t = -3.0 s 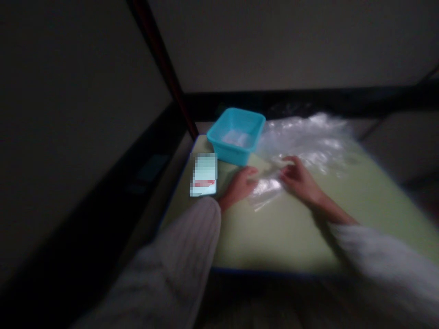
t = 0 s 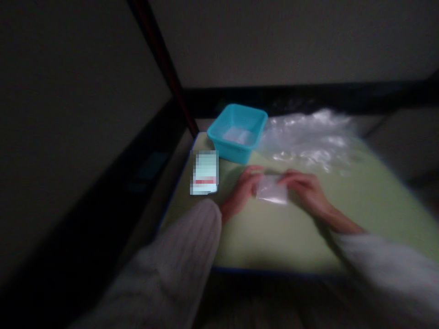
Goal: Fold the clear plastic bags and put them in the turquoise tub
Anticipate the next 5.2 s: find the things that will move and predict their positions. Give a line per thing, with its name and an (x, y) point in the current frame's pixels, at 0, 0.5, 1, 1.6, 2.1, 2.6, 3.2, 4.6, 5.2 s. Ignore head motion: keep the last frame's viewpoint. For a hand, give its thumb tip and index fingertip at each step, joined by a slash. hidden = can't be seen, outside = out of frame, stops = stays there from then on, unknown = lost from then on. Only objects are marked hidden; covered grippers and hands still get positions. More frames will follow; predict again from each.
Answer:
small folded clear plastic bag: (272, 189) (269, 181) (268, 146) (288, 125) (291, 131) (286, 142) (276, 157) (253, 148) (259, 146)
turquoise plastic tub: (237, 133) (237, 133) (238, 130) (243, 133) (278, 141) (284, 150) (284, 155) (260, 140) (268, 143)
left hand: (262, 176)/(261, 170) (263, 179)/(253, 163) (231, 149)/(230, 156) (228, 147)/(223, 152) (239, 154)/(240, 153) (244, 160)/(244, 159) (247, 162)/(246, 164) (238, 153)/(235, 154) (244, 157)/(241, 157)
right hand: (284, 182)/(280, 185) (275, 178)/(281, 182) (279, 144)/(284, 144) (298, 121)/(306, 120) (306, 124)/(302, 124) (299, 132)/(308, 128) (300, 163)/(288, 168) (308, 139)/(288, 133) (297, 149)/(283, 152)

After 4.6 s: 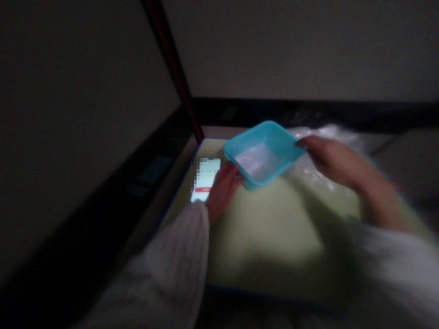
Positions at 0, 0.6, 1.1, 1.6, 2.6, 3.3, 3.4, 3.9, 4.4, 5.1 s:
small folded clear plastic bag: (257, 162) (263, 161) (279, 170) (280, 169) (264, 163) (250, 150) (250, 149) stops
turquoise plastic tub: (264, 154) (272, 157) (297, 170) (298, 169) (275, 157) (252, 147) stops
large clear plastic bag: hidden hidden hidden hidden hidden hidden hidden hidden (318, 164) (305, 220)
left hand: (241, 165)/(238, 165) (247, 170)/(244, 169) (257, 183)/(253, 184) (258, 183)/(254, 183) (247, 171)/(244, 170) (242, 160)/(237, 166) (243, 160)/(238, 165) (252, 170)/(248, 164) (260, 179)/(256, 170) (298, 219)/(299, 185)
right hand: (313, 156)/(293, 148) (302, 164)/(286, 166) (291, 177)/(288, 184) (300, 180)/(288, 182) (318, 154)/(301, 148) (303, 173)/(295, 162) (304, 169)/(297, 158) (304, 165)/(296, 154) (352, 152)/(358, 115) unknown

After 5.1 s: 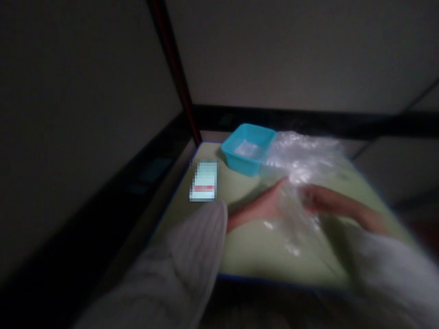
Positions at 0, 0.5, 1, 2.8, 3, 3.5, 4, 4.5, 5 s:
large clear plastic bag: (295, 215) (314, 211) (293, 200) (275, 220) (274, 222) (283, 233) (280, 227) (279, 235) (278, 234)
left hand: (289, 215)/(289, 183) (289, 157)/(286, 135) (279, 189)/(287, 184) (258, 194)/(258, 185) (254, 204)/(247, 179) (264, 223)/(267, 185) (251, 213)/(247, 177) (271, 213)/(270, 194) (268, 215)/(265, 193)

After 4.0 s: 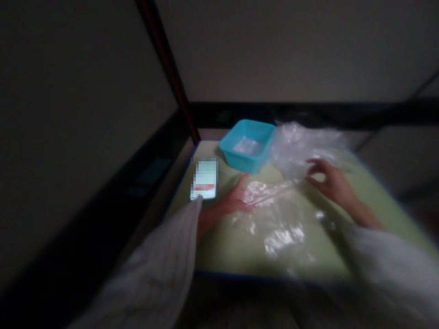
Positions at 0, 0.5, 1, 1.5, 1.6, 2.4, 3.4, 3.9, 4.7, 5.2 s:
left hand: (252, 210)/(248, 174) (273, 209)/(272, 191) (270, 212)/(267, 190) (260, 206)/(256, 185) (262, 206)/(259, 185) (261, 208)/(262, 191) (271, 219)/(268, 197) (250, 209)/(247, 187) (248, 201)/(251, 198) (272, 248)/(284, 234)
right hand: (305, 176)/(304, 163) (273, 207)/(268, 186) (293, 209)/(280, 190) (302, 215)/(314, 231) (304, 214)/(312, 224) (275, 229)/(276, 195) (279, 261)/(274, 211) (289, 269)/(275, 215) (299, 238)/(302, 246) (301, 207)/(298, 210)

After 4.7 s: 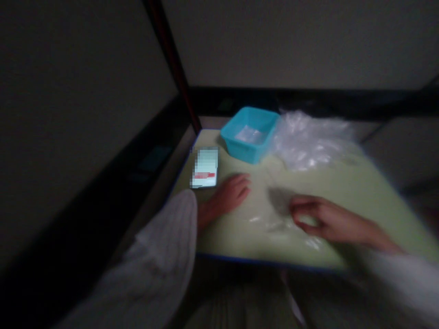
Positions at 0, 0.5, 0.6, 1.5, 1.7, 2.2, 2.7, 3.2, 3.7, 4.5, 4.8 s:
left hand: (248, 190)/(252, 188) (270, 235)/(283, 222) (275, 252)/(290, 224) (271, 251)/(289, 218) (262, 224)/(275, 198) (272, 231)/(277, 211) (247, 184)/(252, 177) (251, 181)/(253, 185) (247, 180)/(255, 177) (252, 187)/(258, 182) (250, 185)/(255, 178)
right hand: (297, 225)/(300, 233) (301, 196)/(298, 200) (302, 196)/(299, 198) (298, 194)/(294, 196) (298, 192)/(294, 193) (297, 185)/(293, 187) (280, 174)/(277, 164) (282, 173)/(282, 162) (280, 177)/(279, 166) (277, 181)/(282, 182) (279, 200)/(273, 192)

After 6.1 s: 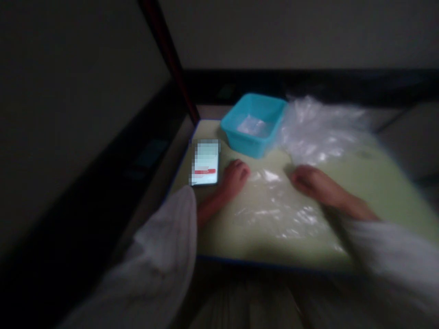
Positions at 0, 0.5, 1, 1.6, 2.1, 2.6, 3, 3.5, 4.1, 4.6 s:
large clear plastic bag: (280, 207) (279, 207) (279, 207) (301, 151) (276, 179) (279, 197) (281, 192) stops
left hand: (246, 173)/(248, 178) (248, 173)/(249, 168) (246, 175)/(247, 174) (250, 174)/(251, 176) (249, 193)/(247, 200) (253, 231)/(264, 214) (253, 212)/(259, 205) (259, 198)/(268, 193) (285, 249)/(290, 210) (276, 230)/(280, 193)
right hand: (292, 183)/(293, 188) (279, 204)/(279, 202) (297, 171)/(299, 175) (379, 188)/(389, 198) (308, 210)/(315, 218) (317, 229)/(320, 235) (307, 205)/(308, 205) (304, 190)/(305, 191) (296, 191)/(298, 194) (296, 190)/(297, 193)

